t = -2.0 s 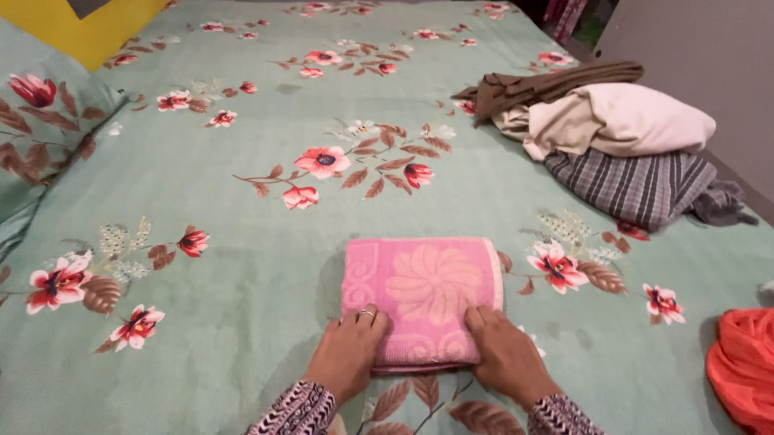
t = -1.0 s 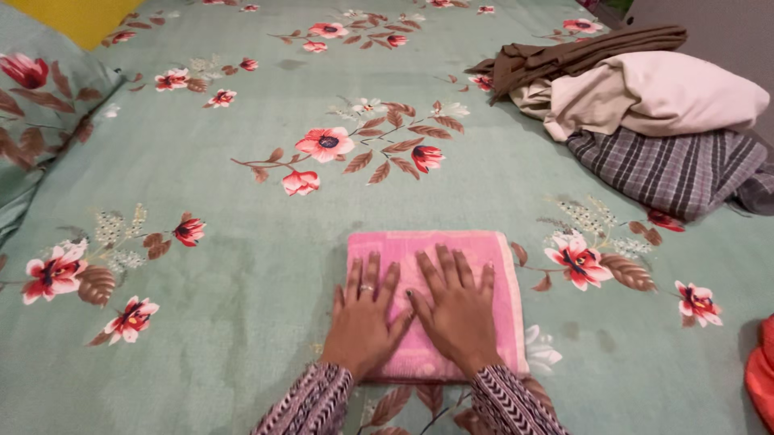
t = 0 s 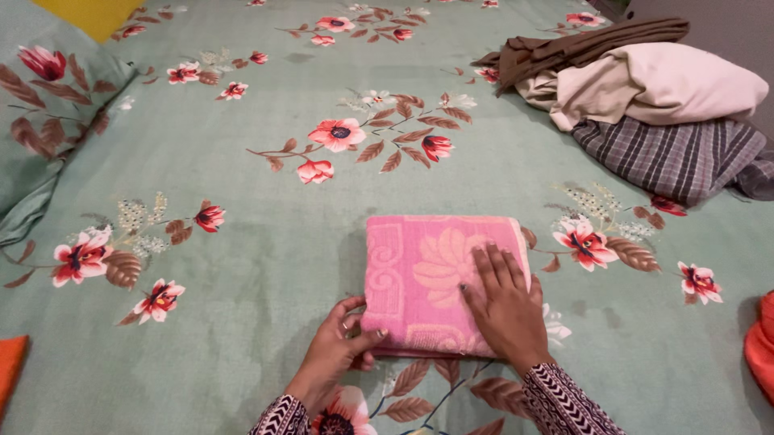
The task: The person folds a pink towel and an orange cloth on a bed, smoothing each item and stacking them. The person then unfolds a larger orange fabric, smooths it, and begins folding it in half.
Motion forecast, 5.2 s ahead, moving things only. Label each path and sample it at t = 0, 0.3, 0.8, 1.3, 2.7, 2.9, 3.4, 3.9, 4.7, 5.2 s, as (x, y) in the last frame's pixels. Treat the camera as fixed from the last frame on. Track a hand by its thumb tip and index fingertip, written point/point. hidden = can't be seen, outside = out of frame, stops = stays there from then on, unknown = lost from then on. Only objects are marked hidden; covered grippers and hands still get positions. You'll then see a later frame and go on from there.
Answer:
left hand: (380, 332)/(364, 304) (384, 331)/(379, 313) (387, 336)/(384, 325) (361, 302)/(348, 293) (417, 318)/(383, 271) (416, 317)/(378, 270) (430, 285)/(427, 245) (435, 257)/(417, 218) (401, 271)/(355, 272) (405, 292)/(400, 286)
right hand: (465, 288)/(479, 247) (474, 356)/(465, 291) (508, 343)/(477, 299) (493, 318)/(487, 299) (470, 305)/(513, 274) (470, 307)/(517, 277) (436, 284)/(439, 247) (441, 238)/(447, 209) (484, 245)/(520, 229) (502, 284)/(524, 264)

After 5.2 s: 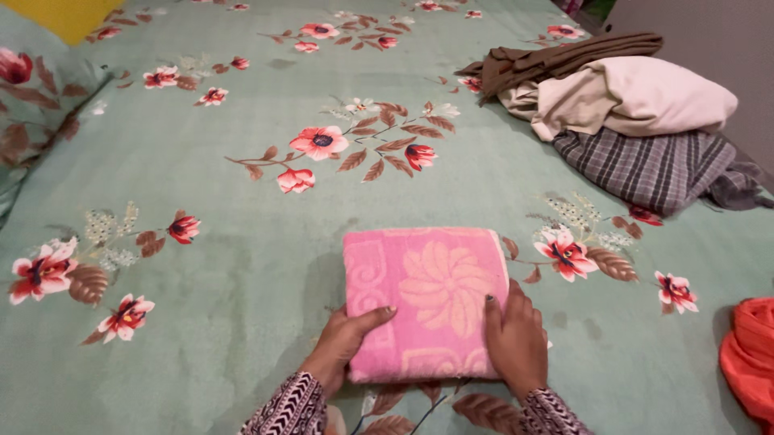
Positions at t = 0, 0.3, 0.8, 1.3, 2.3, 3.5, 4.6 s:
pink patterned towel: (427, 302) (417, 236) (432, 323) (427, 334) (427, 334) (433, 333) (437, 340)
left hand: (391, 310)/(387, 303) (401, 258)/(391, 225) (436, 416)/(458, 374) (423, 343)/(410, 294) (413, 361)/(396, 301) (394, 358)/(372, 303) (443, 343)/(415, 289)
right hand: (490, 301)/(512, 281) (519, 279)/(536, 259) (542, 265)/(540, 250) (425, 332)/(426, 288) (448, 305)/(478, 267) (383, 291)/(381, 253) (453, 321)/(488, 287)

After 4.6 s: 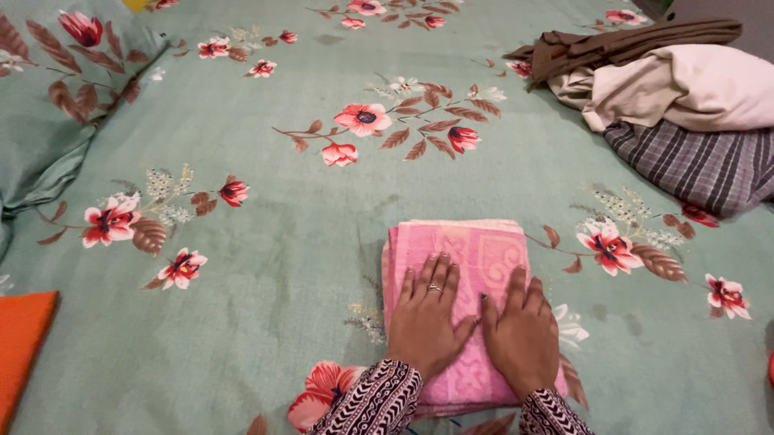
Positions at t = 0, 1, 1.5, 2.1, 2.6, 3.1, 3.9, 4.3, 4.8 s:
pink patterned towel: (469, 314) (466, 312) (467, 278) (460, 287) (462, 281) (461, 291) (445, 288) (433, 315) (254, 307)
left hand: (476, 317)/(452, 263) (432, 257)/(390, 234) (404, 261)/(399, 262) (390, 277)/(370, 270) (402, 337)/(432, 284) (417, 317)/(431, 279) (398, 247)/(404, 226) (383, 325)/(396, 247) (207, 328)/(222, 247)
right hand: (486, 298)/(524, 269) (490, 307)/(540, 278) (489, 238)/(503, 205) (458, 311)/(461, 271) (448, 356)/(463, 302) (447, 349)/(453, 302) (483, 261)/(464, 225) (472, 321)/(449, 252) (328, 283)/(287, 214)

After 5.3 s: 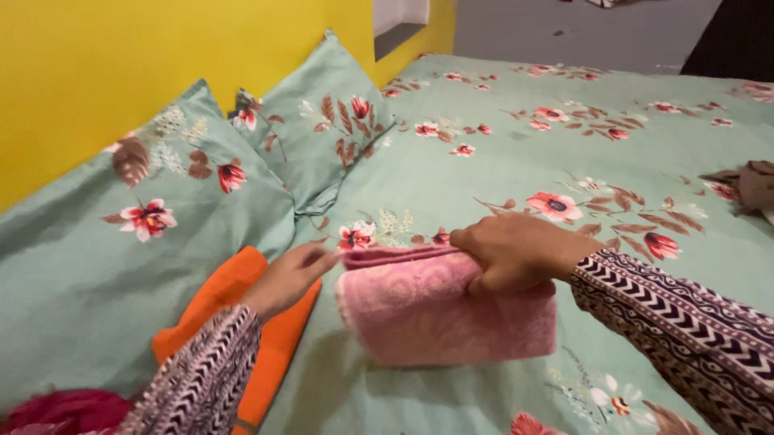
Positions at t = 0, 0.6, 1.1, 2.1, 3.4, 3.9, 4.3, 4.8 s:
pink patterned towel: (447, 304) (498, 287) (504, 293) (662, 341) stops
orange cloth with green stripe: (242, 317) (221, 324) (262, 328) (575, 254) outside outside outside outside
left hand: (341, 260)/(336, 261) (255, 331)/(249, 331) (258, 295)/(254, 285) (524, 208)/(543, 203) outside outside outside outside
right hand: (477, 292)/(469, 256) (524, 282)/(530, 251) (530, 287)/(539, 256) (667, 314)/(664, 279) outside outside outside outside

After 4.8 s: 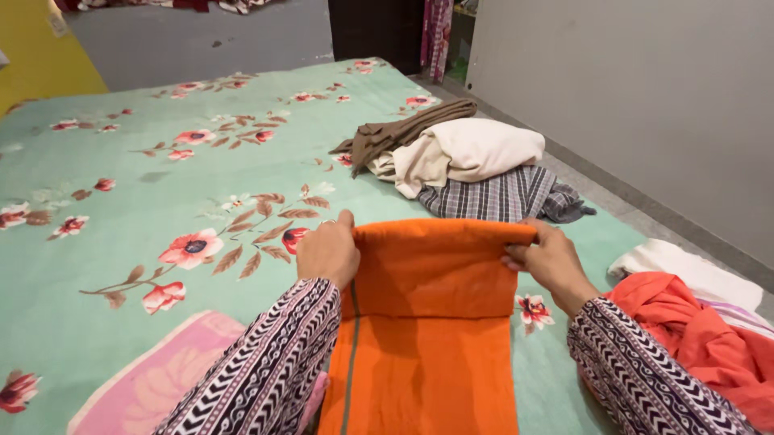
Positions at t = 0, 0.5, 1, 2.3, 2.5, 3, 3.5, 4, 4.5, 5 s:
orange cloth with green stripe: (426, 326) (427, 371) (430, 390) (442, 363) (439, 374) (448, 371) (448, 360) (443, 364) (446, 377) (436, 378)
left hand: (343, 243)/(344, 229) (339, 312)/(345, 297) outside/(343, 427) (335, 355)/(334, 353) (353, 363)/(359, 351) outside/(404, 396) (395, 430)/(400, 395) outside/(398, 397) outside/(389, 400) (194, 404)/(181, 383)
right hand: (510, 247)/(505, 237) (526, 338)/(521, 321) (536, 425)/(521, 419) outside/(408, 419) (411, 432)/(408, 412) (432, 349)/(439, 314) (384, 362)/(377, 329) (445, 311)/(471, 286) (479, 377)/(515, 352) (385, 363)/(410, 327)

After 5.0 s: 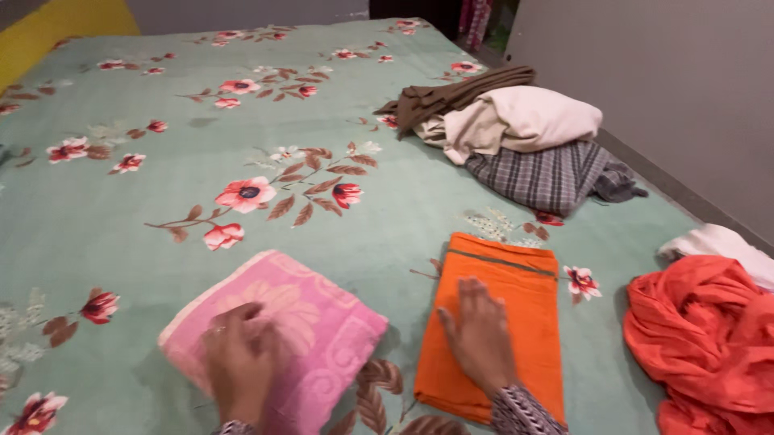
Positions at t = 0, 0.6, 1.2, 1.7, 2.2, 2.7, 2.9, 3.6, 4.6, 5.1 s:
pink patterned towel: (276, 341) (271, 337) (491, 298) (508, 319) (497, 307) (232, 286) (46, 340) outside outside hidden
orange cloth with green stripe: (493, 330) (490, 324) (490, 324) (480, 411) (473, 401) (228, 408) outside outside outside hidden
left hand: (268, 330)/(256, 311) (242, 351)/(225, 334) (443, 287)/(435, 258) (463, 308)/(423, 305) (455, 297)/(455, 297) (176, 294)/(190, 280) outside outside (252, 322)/(248, 280) (360, 313)/(365, 272)
right hand: (443, 312)/(467, 282) (334, 320)/(344, 333) (547, 295)/(521, 296) (551, 321)/(550, 330) (539, 305)/(520, 313) (306, 276)/(299, 286) (154, 314)/(158, 318) outside (279, 318)/(290, 294) (458, 269)/(473, 254)

